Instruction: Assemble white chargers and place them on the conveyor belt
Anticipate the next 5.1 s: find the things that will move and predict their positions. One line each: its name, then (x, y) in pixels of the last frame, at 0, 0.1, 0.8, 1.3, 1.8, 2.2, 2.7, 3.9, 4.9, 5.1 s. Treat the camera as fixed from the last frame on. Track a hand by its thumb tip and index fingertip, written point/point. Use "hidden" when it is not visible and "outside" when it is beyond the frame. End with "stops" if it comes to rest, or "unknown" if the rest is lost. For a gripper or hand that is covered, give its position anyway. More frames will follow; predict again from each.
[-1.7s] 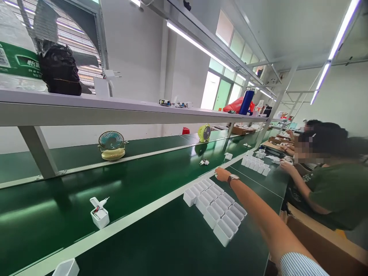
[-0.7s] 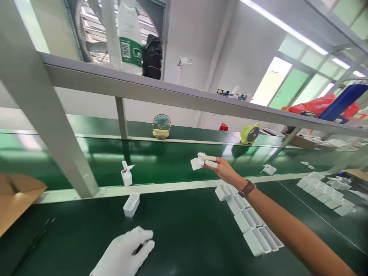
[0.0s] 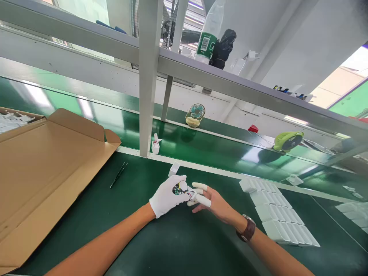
circuit board with white plug cap: (183, 189) (185, 192) (188, 196) (193, 196) (208, 178) (204, 181) (200, 185) (198, 186) (193, 188) (192, 188)
white charger shell: (174, 169) (174, 169) (174, 169) (180, 173) (186, 180) (186, 191) (181, 191) (182, 193) (185, 193) (186, 193)
left hand: (188, 195)/(186, 178) (188, 198)/(187, 179) (176, 175)/(173, 161) (178, 179)/(177, 160) (186, 193)/(185, 169) (191, 203)/(190, 182) (186, 199)/(187, 180) (188, 198)/(190, 186) unknown
right hand: (196, 195)/(191, 186) (196, 197)/(191, 187) (191, 209)/(186, 185) (196, 205)/(189, 187) (208, 185)/(210, 170) (205, 184)/(204, 174) (201, 198)/(201, 181) (199, 199)/(199, 181) (204, 191)/(200, 181) (195, 200)/(193, 187)

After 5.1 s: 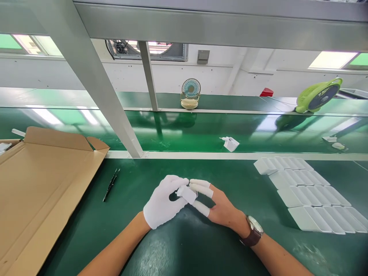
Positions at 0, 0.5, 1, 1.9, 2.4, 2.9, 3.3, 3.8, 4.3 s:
circuit board with white plug cap: (186, 194) (183, 185) (181, 187) (184, 196) (181, 191) (177, 191) (179, 190) (189, 179) (192, 175)
white charger shell: (187, 192) (189, 190) (186, 194) (190, 200) (188, 194) (184, 195) (185, 194) (194, 191) (191, 194)
left hand: (184, 194)/(187, 184) (185, 192)/(185, 179) (186, 192)/(184, 175) (181, 189)/(184, 182) (181, 188)/(182, 181) (180, 188)/(183, 182) (180, 188)/(182, 181) (177, 183)/(181, 173) (182, 189)/(183, 177)
right hand: (197, 202)/(191, 188) (194, 203)/(185, 194) (193, 203)/(185, 191) (189, 201)/(185, 186) (192, 201)/(189, 185) (192, 201)/(190, 186) (191, 202)/(185, 189) (203, 180)/(195, 176) (198, 188)/(195, 179)

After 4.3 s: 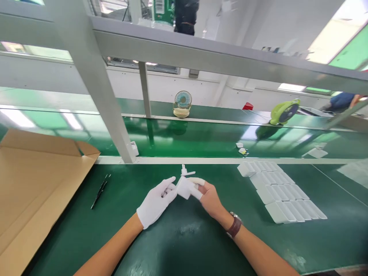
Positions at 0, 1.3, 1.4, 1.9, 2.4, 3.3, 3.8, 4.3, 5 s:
circuit board with white plug cap: (185, 172) (162, 137) stops
white charger shell: (184, 188) (167, 142) (170, 142) stops
circuit board with white plug cap: (242, 149) (242, 149) (242, 149) (225, 148) (216, 150) (199, 186) stops
white charger shell: (244, 169) (244, 169) (244, 169) (244, 169) (244, 169) (244, 164) (182, 165) (174, 183) (171, 189)
left hand: (174, 191)/(175, 180) (160, 144)/(158, 145) (171, 150)/(168, 149) (216, 155)/(215, 144) (217, 155)/(214, 149) (246, 166)/(243, 169) (184, 166)/(184, 165) (175, 186)/(177, 192) (174, 200)/(169, 173)
right hand: (190, 189)/(187, 181) (191, 187)/(190, 181) (191, 187)/(191, 181) (193, 188)/(191, 186) (193, 193)/(191, 193) (192, 201)/(190, 205) (207, 182)/(210, 165) (207, 188)/(206, 172) (203, 196)/(197, 179)

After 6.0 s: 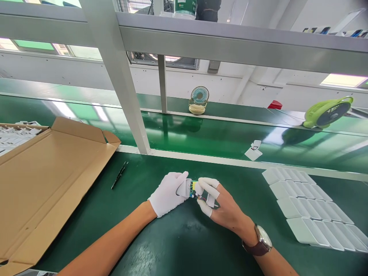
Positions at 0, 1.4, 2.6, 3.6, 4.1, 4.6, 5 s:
circuit board with white plug cap: (197, 190) (196, 191) (185, 199) (186, 178) (182, 181) (194, 169) (186, 175)
white charger shell: (184, 188) (185, 189) (193, 190) (185, 187) (190, 186) (192, 183) (191, 188)
left hand: (185, 193)/(189, 171) (188, 195)/(194, 177) (195, 191)/(193, 194) (167, 182)/(171, 160) (181, 185)/(185, 180) (183, 194)/(182, 169) (191, 198)/(193, 176)
right hand: (205, 200)/(197, 184) (201, 200)/(195, 180) (201, 198)/(193, 182) (194, 195)/(185, 185) (189, 200)/(185, 185) (200, 183)/(193, 177) (198, 183)/(190, 183)

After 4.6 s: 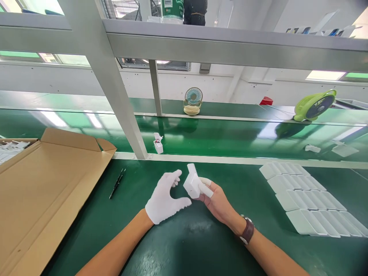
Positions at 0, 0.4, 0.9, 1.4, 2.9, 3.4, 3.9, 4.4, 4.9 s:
circuit board with white plug cap: (193, 172) (184, 178) (183, 179) (192, 186) (219, 138) (219, 138) (219, 138) hidden hidden
white charger shell: (192, 186) (191, 192) (188, 193) (197, 193) outside stops
white charger shell: (300, 223) (300, 223) (300, 223) (300, 223) (300, 223) (301, 214) (243, 171) (216, 169) (217, 169)
left hand: (184, 198)/(181, 172) (192, 201)/(192, 178) (182, 190)/(190, 181) (187, 196)/(189, 188) unknown
right hand: (200, 185)/(193, 179) (198, 185)/(190, 185) (197, 186)/(189, 188) (196, 196)/(192, 186) (198, 188)/(200, 184) (196, 187)/(196, 183) unknown

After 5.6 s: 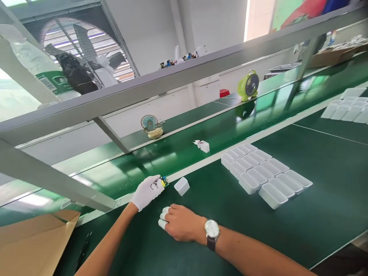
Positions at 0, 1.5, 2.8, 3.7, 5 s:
white charger shell: (182, 186) (164, 188) (143, 214) (148, 225) (149, 233)
circuit board with white plug cap: (160, 182) (153, 229) (148, 226) (147, 223) (155, 231)
left hand: (161, 183)/(162, 179) (163, 190)/(160, 194) (195, 259)/(200, 252) (156, 232)/(147, 210) (155, 237)/(152, 227)
right hand: (167, 228)/(167, 225) (175, 220)/(171, 212) (165, 227)/(164, 211) (171, 222)/(161, 205) (164, 237)/(145, 228)

